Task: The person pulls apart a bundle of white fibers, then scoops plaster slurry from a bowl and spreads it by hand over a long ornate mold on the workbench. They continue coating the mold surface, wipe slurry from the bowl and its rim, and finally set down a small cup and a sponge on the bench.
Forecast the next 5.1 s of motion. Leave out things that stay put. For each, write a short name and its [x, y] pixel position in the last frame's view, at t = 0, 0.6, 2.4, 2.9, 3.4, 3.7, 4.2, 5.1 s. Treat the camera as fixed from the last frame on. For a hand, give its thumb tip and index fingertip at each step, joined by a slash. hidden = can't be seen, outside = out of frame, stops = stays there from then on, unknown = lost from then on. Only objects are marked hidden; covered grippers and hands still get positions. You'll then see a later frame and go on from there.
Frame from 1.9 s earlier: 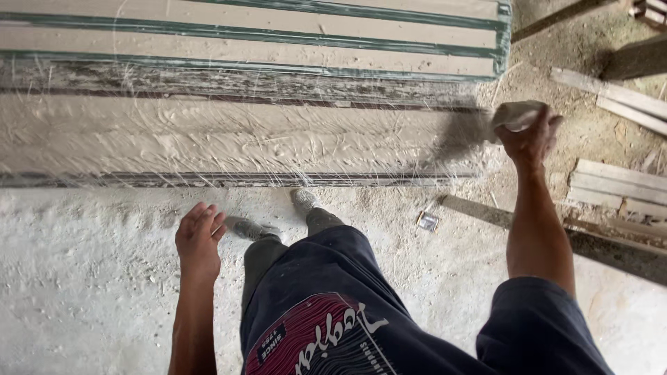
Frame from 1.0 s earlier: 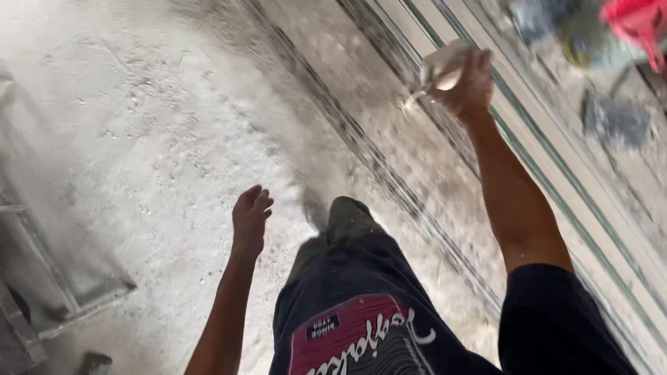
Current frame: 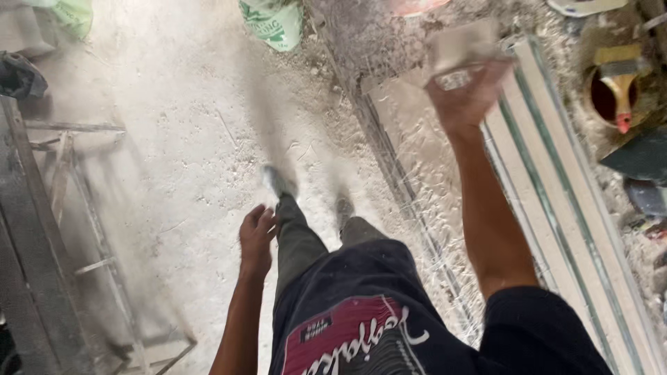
small white plaster-coated scoop cup: [463, 54] [489, 70] [512, 11] hidden hidden hidden hidden hidden
left hand: [269, 212]/[267, 209] [247, 109]/[249, 109] [328, 140]/[324, 138] [330, 148]/[327, 144] [325, 214]/[321, 204] [355, 278]/[351, 266] outside/[441, 359] outside
right hand: [441, 69]/[492, 44] [464, 78]/[529, 76] [516, 30]/[525, 28] [361, 150]/[368, 126] [369, 149]/[374, 119] [404, 217]/[407, 188] [462, 345]/[465, 316] outside

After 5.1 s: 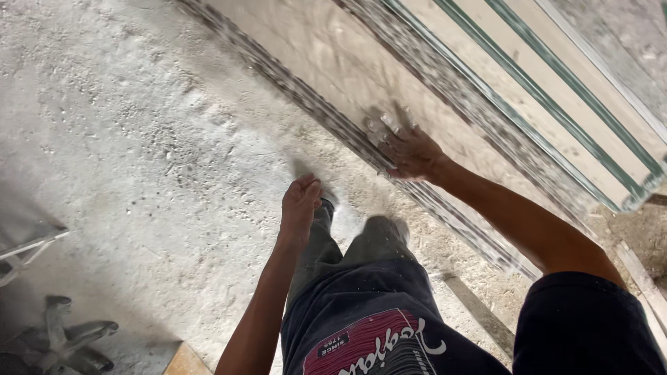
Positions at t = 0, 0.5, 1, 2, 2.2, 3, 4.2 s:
left hand: [317, 184]/[315, 177] [415, 254]/[406, 241] [416, 265]/[407, 252] [336, 166]/[333, 157] [321, 135]/[318, 127] outside outside
right hand: [381, 171]/[372, 136] [489, 280]/[477, 239] [532, 284]/[546, 254] [539, 226]/[549, 248] [546, 229]/[550, 253] [412, 104]/[423, 139] outside

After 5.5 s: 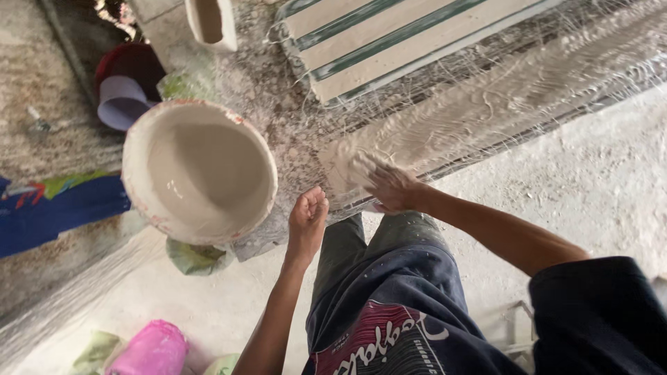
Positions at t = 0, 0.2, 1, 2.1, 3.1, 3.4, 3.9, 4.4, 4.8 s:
left hand: [324, 201]/[320, 191] [320, 203]/[316, 194] [354, 219]/[344, 214] [403, 203]/[388, 195] [370, 212]/[355, 209] [345, 212]/[334, 206] [342, 207]/[338, 195] [354, 212]/[362, 194] [425, 176]/[431, 164]
right hand: [368, 199]/[365, 178] [361, 191]/[353, 171] [314, 150]/[308, 137] outside [465, 62]/[468, 59] [432, 97]/[430, 96] [355, 211]/[347, 200] [374, 207]/[384, 183] [443, 171]/[460, 149]

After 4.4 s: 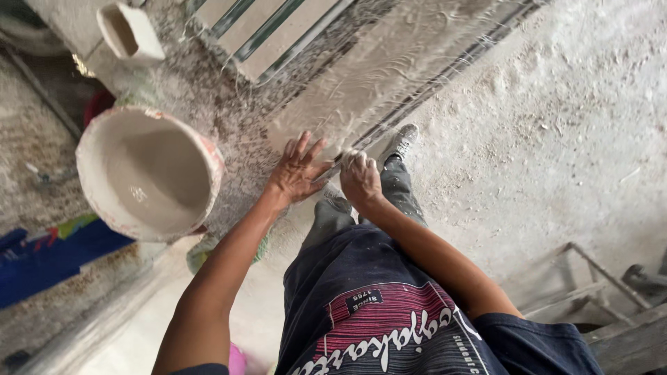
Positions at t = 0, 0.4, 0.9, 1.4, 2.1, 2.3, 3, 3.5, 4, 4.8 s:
left hand: [328, 182]/[333, 162] [389, 125]/[395, 111] [512, 26]/[521, 11] outside outside outside outside outside outside outside
right hand: [346, 171]/[349, 144] [409, 115]/[420, 86] [520, 20]/outside outside outside outside outside outside outside outside

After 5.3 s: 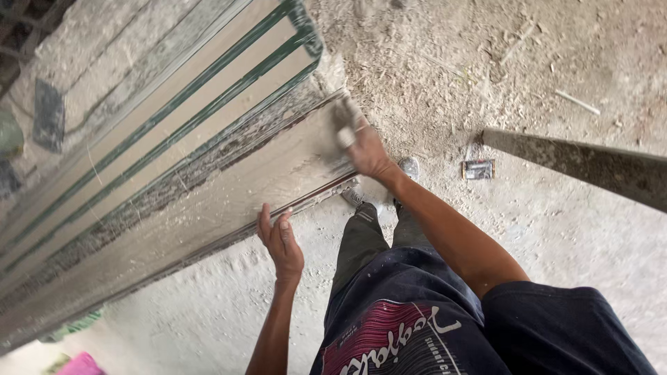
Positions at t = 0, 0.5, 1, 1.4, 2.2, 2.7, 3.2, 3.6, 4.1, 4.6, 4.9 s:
left hand: [284, 217]/[290, 205] [293, 224]/[292, 212] [298, 179]/[291, 166] [300, 169]/[292, 159] [373, 102]/[350, 96] [368, 72]/[342, 57] [251, 139]/[246, 149] [348, 109]/[328, 98] [246, 156]/[230, 147] [159, 207]/[155, 198] [121, 231]/[117, 220]
right hand: [336, 129]/[344, 96] [312, 164]/[322, 117] [354, 73]/[369, 70] [318, 142]/[319, 107] [358, 82]/[338, 89] [268, 128]/[265, 121] [354, 70]/[333, 78] [316, 94]/[295, 103] [214, 158]/[200, 162] [143, 202]/[139, 202] [120, 220]/[114, 220]

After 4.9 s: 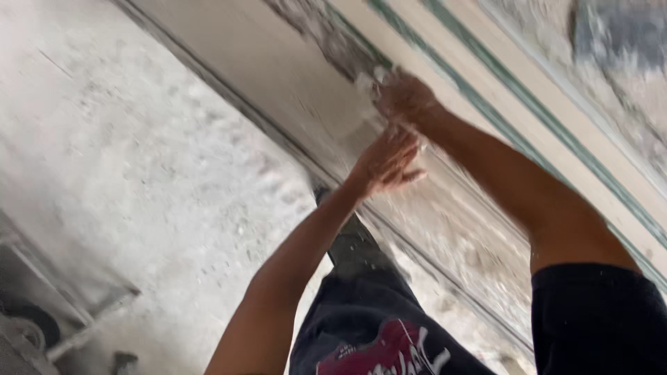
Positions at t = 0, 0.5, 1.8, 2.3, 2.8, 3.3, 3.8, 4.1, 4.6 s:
left hand: [423, 171]/[416, 139] [302, 68]/[291, 37] outside outside outside outside outside outside outside
right hand: [392, 120]/[378, 100] [276, 19]/[269, 8] outside outside outside outside outside outside unknown

